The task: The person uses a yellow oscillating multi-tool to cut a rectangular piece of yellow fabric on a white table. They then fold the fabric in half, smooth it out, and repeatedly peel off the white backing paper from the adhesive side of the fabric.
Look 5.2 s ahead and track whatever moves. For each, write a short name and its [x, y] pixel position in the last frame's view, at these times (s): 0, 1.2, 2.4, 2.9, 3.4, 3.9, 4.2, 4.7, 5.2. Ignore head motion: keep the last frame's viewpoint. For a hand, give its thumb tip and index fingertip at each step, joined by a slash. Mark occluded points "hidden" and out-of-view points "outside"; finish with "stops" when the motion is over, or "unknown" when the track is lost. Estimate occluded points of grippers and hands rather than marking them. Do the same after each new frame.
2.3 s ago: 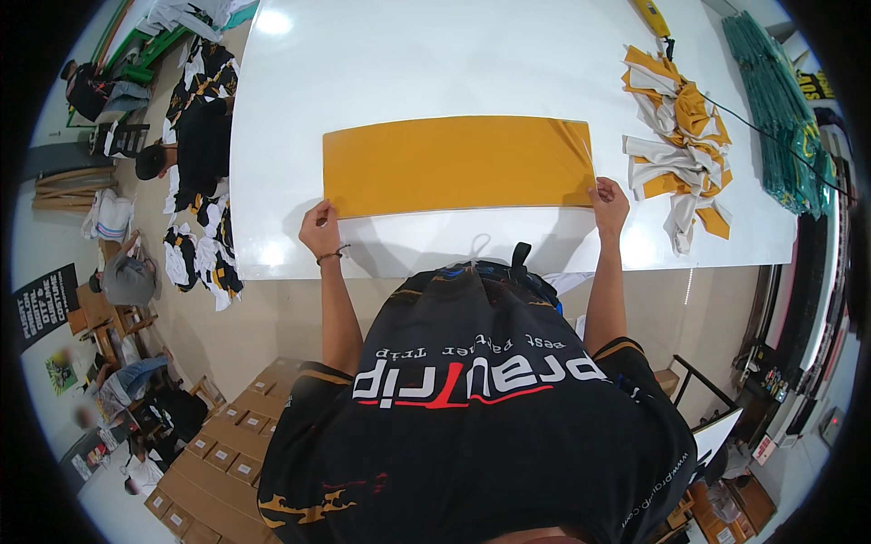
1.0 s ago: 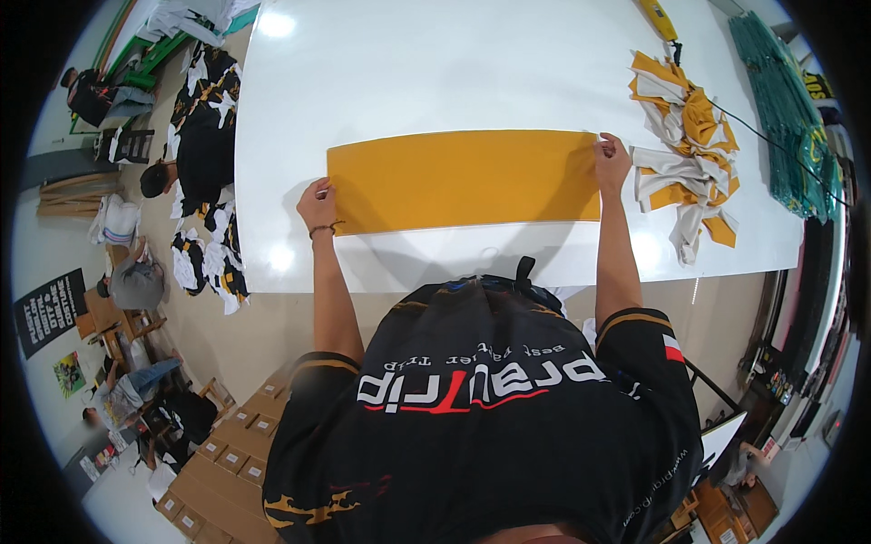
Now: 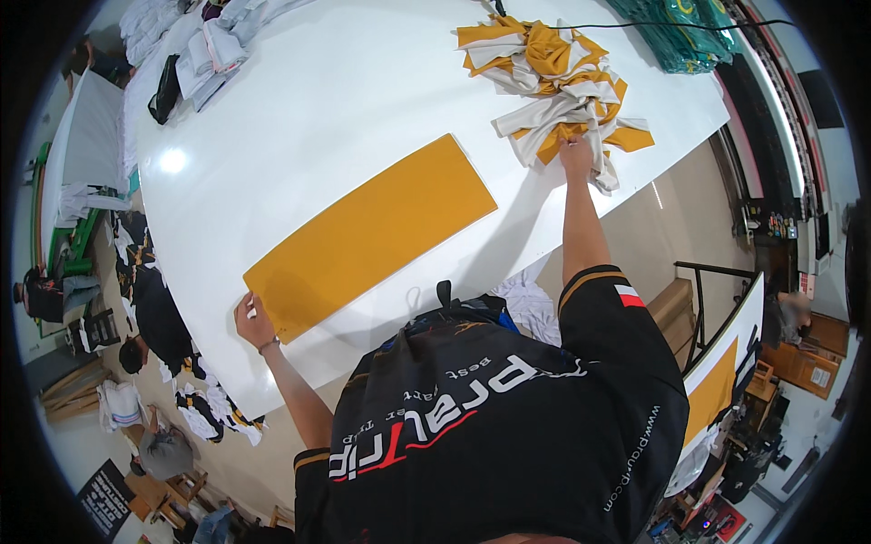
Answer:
yellow fabric strip with white back: [569, 131] [344, 308] [356, 242] [356, 243] [357, 241] [358, 240] [359, 240] [359, 239] [372, 233]
left hand: [254, 297]/[250, 294] [335, 321]/[314, 318] [259, 284]/[257, 287] [256, 289]/[250, 283] [260, 294]/[241, 292] [280, 322]/[258, 312] [280, 322]/[259, 313] [283, 327]/[265, 318] [273, 318]/[262, 313]
right hand: [563, 135]/[571, 139] [401, 251]/[396, 238] [457, 142]/[462, 136] [462, 147]/[468, 140] [466, 155]/[472, 135] [480, 173]/[487, 152] [481, 176]/[489, 153] [487, 182]/[491, 160] [548, 155]/[556, 153]

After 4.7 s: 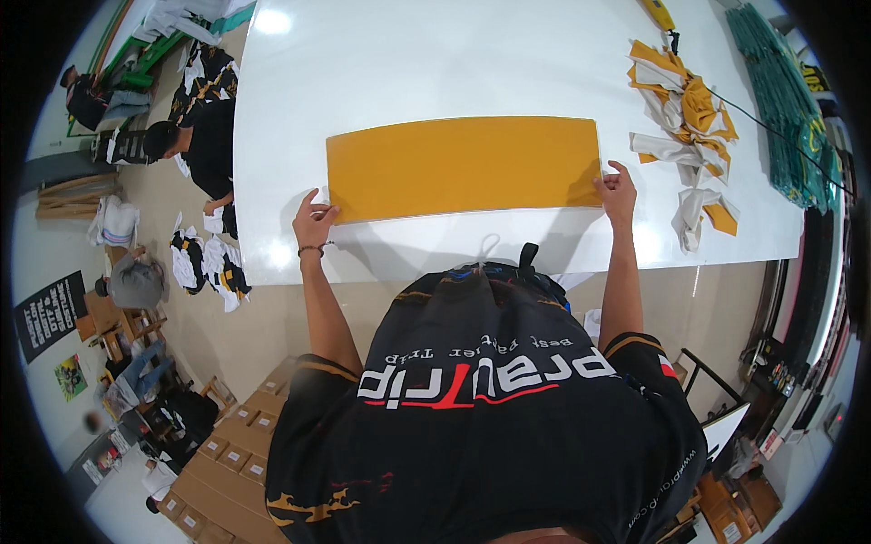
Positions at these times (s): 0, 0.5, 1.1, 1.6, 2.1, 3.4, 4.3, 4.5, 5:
yellow fabric strip with white back: [465, 163] [458, 127] [458, 127] [458, 127] [458, 127] [458, 127] [458, 127] [458, 127] hidden
yellow fabric strip with white back: [701, 215] [701, 215] [733, 197] [581, 130] [504, 80] [470, 205] [461, 178] [461, 173] [461, 165]
left hand: [335, 207]/[320, 191] [330, 195]/[321, 184] [401, 144]/[398, 133] [553, 167]/[576, 139] [503, 64]/[497, 55] [469, 191]/[432, 183] [340, 171]/[335, 172] [338, 157]/[333, 157] [333, 149]/[319, 135]
right hand: [596, 180]/[609, 164] [656, 190]/[663, 193] [768, 197]/[772, 193] [628, 116]/[619, 84] [518, 130]/[543, 58] [499, 192]/[502, 174] [591, 153]/[595, 154] [591, 139]/[593, 139] [590, 132]/[593, 131]

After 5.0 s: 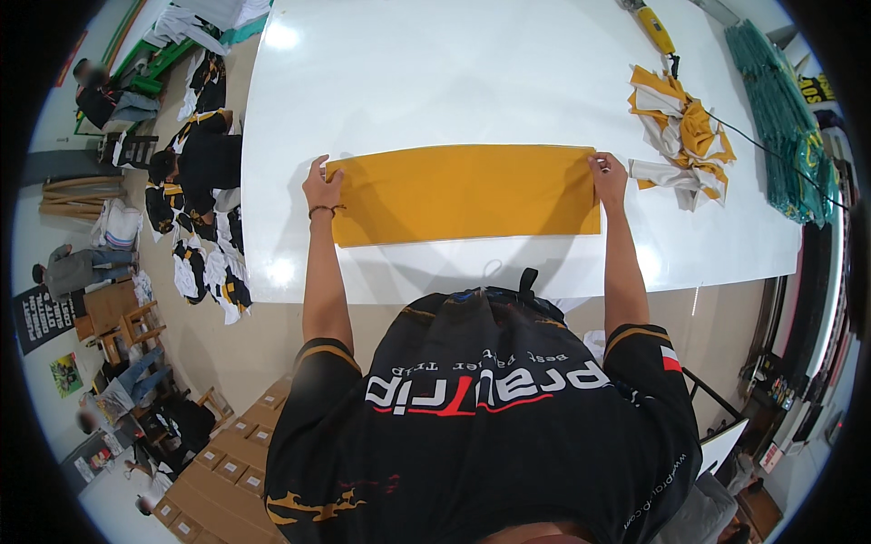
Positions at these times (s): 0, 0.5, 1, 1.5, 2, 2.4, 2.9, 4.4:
yellow fabric strip with white back: [465, 192] [466, 190] [456, 194] [487, 194] [497, 198] [491, 201] [484, 206] [469, 230]
left hand: [341, 171]/[328, 157] [332, 173]/[320, 153] [339, 195]/[319, 178] [343, 214]/[322, 195] [342, 226]/[324, 209] [342, 228]/[325, 212] [340, 230]/[327, 216] [332, 217]/[325, 210]
right hand: [591, 159]/[594, 158] [596, 160]/[598, 157] [597, 172]/[604, 165] [594, 195]/[603, 181] [592, 198]/[599, 193] [591, 185]/[598, 188] [595, 187]/[605, 184] [647, 183]/[649, 176]

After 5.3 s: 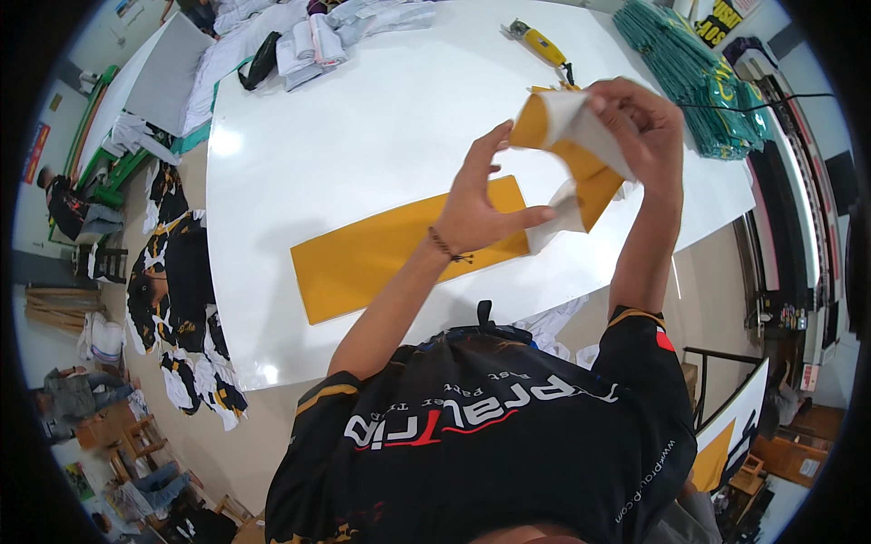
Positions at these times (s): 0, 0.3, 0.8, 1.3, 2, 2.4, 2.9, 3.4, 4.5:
yellow fabric strip with white back: [574, 152] [512, 195] [400, 204] [361, 210] [381, 195] [412, 246] stops
left hand: [536, 194]/[513, 133] [493, 178]/[494, 185] [351, 159]/[362, 172] [268, 185]/[257, 186] [245, 249]/[242, 245] [307, 295]/[306, 290] [307, 293]/[306, 289] [311, 294]/[306, 288] [311, 293]/[302, 283]
right hand: [598, 103]/[590, 95] [511, 117]/[511, 104] [439, 224]/[434, 204] [455, 234]/[450, 219] [546, 176]/[540, 172] [533, 228]/[538, 221] [541, 237]/[549, 224] [541, 235]/[546, 225] [541, 224]/[541, 218]

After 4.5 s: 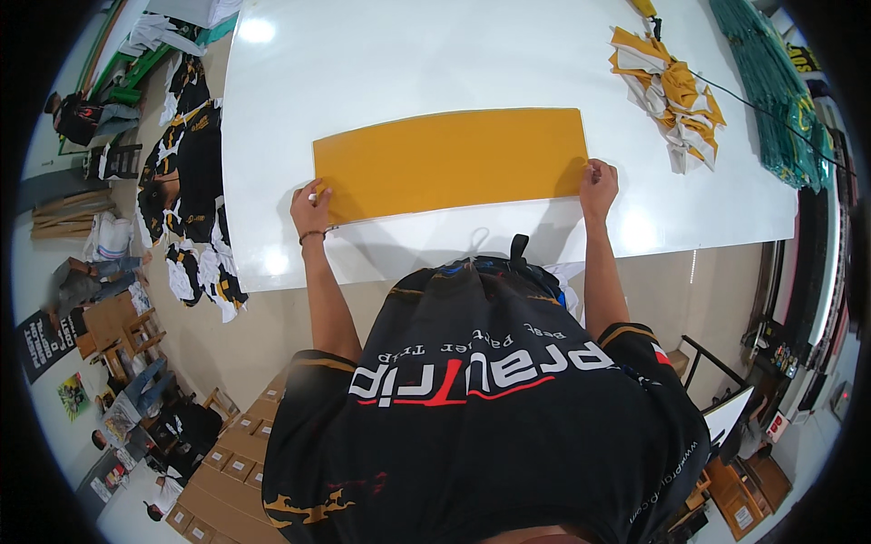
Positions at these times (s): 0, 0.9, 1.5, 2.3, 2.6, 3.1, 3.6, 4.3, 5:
yellow fabric strip with white back: hidden [681, 150] [739, 186] [500, 172] [362, 159] [372, 152] [424, 74] [380, 92] [401, 75]
left hand: [326, 193]/[319, 181] [319, 234]/[315, 224] [441, 139]/[439, 121] [488, 132]/[515, 114] [316, 75]/[332, 46] [180, 61]/[187, 50] [237, 116]/[238, 108] [317, 175]/[311, 177] [284, 165]/[278, 156]
right hand: [590, 167]/[591, 161] [675, 169]/[679, 171] [789, 175]/[788, 170] [529, 204]/[521, 137] [471, 213]/[481, 210] [524, 198]/[525, 187] [638, 115]/[632, 110] [501, 63]/[508, 62] [531, 18]/[534, 21]

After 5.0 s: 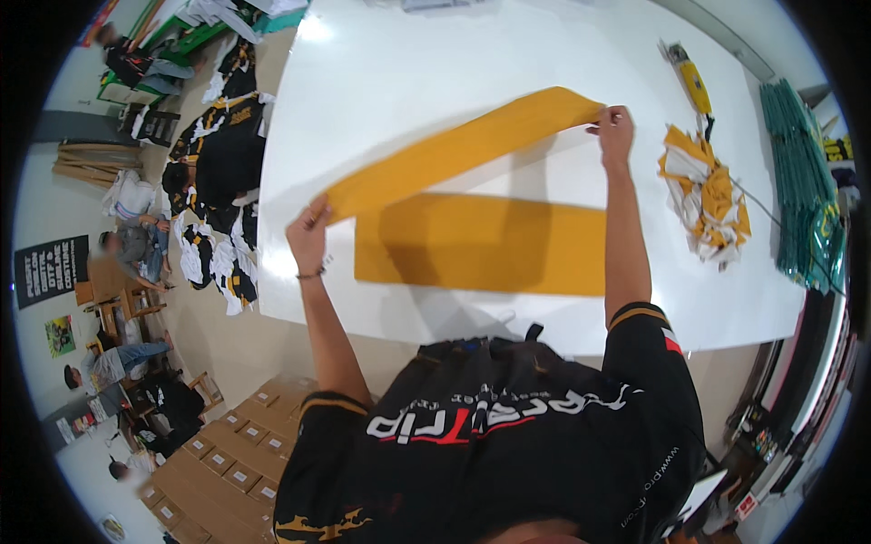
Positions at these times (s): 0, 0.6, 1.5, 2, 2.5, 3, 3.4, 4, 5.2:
yellow fabric strip with white back: [463, 146] [492, 236] stops
left hand: [328, 208]/[323, 196] [369, 247]/[364, 233] [360, 249]/[357, 238] [370, 214]/[364, 203] [364, 199]/[361, 193] [365, 206]/[351, 190] [362, 251]/[346, 226] [361, 259]/[347, 236] [328, 273]/[326, 265]
right hand: [600, 108]/[601, 111] [615, 277]/[615, 271] [606, 280]/[609, 276] [614, 250]/[625, 243] [618, 227]/[626, 218] [618, 231]/[627, 222] [616, 265]/[629, 250] [616, 274]/[628, 257] [716, 213]/[722, 210]

